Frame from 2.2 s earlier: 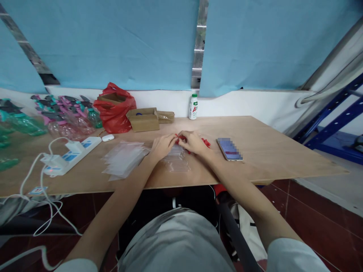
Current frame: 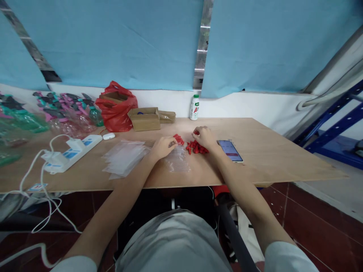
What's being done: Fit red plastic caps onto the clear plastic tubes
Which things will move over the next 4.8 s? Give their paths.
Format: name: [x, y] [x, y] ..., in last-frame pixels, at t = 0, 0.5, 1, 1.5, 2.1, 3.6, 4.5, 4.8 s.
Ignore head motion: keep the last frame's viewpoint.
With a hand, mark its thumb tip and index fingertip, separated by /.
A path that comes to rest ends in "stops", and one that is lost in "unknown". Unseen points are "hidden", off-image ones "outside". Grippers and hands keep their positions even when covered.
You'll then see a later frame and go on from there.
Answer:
red plastic cap: [196, 133] hidden hidden hidden [179, 136] stops
right hand: [194, 133]/[194, 135] [193, 135]/[196, 140] [188, 137]/[187, 137] [182, 141]/[181, 141] [181, 137]/[179, 136] [180, 140]/[179, 139] [181, 141]/[180, 142] [181, 140]/[180, 142]

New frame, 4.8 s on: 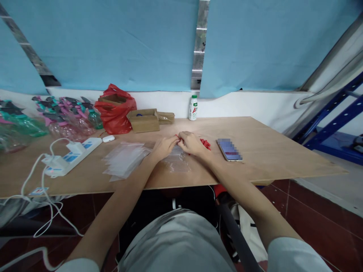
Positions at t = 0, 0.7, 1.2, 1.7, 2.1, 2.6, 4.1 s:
right hand: [181, 141]/[179, 142] [179, 140]/[179, 138] [179, 141]/[179, 140] [178, 142]/[179, 143] [182, 141]/[181, 144] [184, 140]/[185, 144] [196, 133]/[196, 136]

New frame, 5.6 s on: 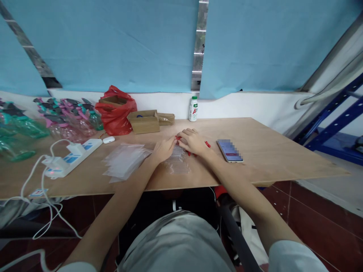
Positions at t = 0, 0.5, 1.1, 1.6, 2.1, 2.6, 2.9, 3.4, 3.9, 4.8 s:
right hand: [178, 142]/[178, 139] [180, 143]/[179, 144] [180, 144]/[180, 145] [179, 142]/[178, 140] [180, 143]/[180, 144] [181, 143]/[180, 145] [181, 143]/[179, 143] [181, 144]/[181, 144] [181, 141]/[178, 143] [201, 124]/[200, 122]

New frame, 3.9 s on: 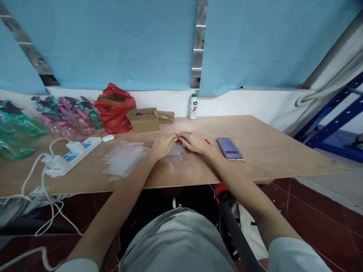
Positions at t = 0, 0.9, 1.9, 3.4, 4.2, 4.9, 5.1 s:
right hand: [181, 139]/[178, 141] [201, 122]/[200, 120] [183, 137]/[181, 136] [178, 139]/[178, 138] [180, 139]/[179, 139] stops

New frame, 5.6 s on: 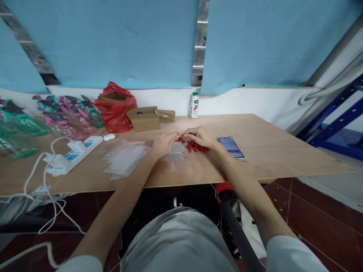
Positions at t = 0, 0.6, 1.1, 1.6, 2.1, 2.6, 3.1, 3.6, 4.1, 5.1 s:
right hand: [185, 136]/[182, 138] [199, 127]/[200, 127] [195, 131]/[198, 134] [184, 140]/[180, 137] [182, 136]/[181, 134] [180, 138]/[180, 137] [183, 137]/[182, 140] stops

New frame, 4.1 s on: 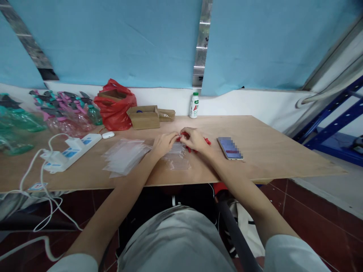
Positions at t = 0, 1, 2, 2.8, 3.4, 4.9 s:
left hand: [178, 137]/[180, 136] [177, 136]/[177, 136] [171, 133]/[173, 136] [177, 140]/[178, 140] [172, 139]/[174, 138] [177, 138]/[179, 138]
right hand: [183, 137]/[180, 136] [183, 136]/[182, 137] [215, 111]/[213, 114] [195, 134]/[197, 134] [183, 138]/[181, 136] [179, 139]/[179, 139]

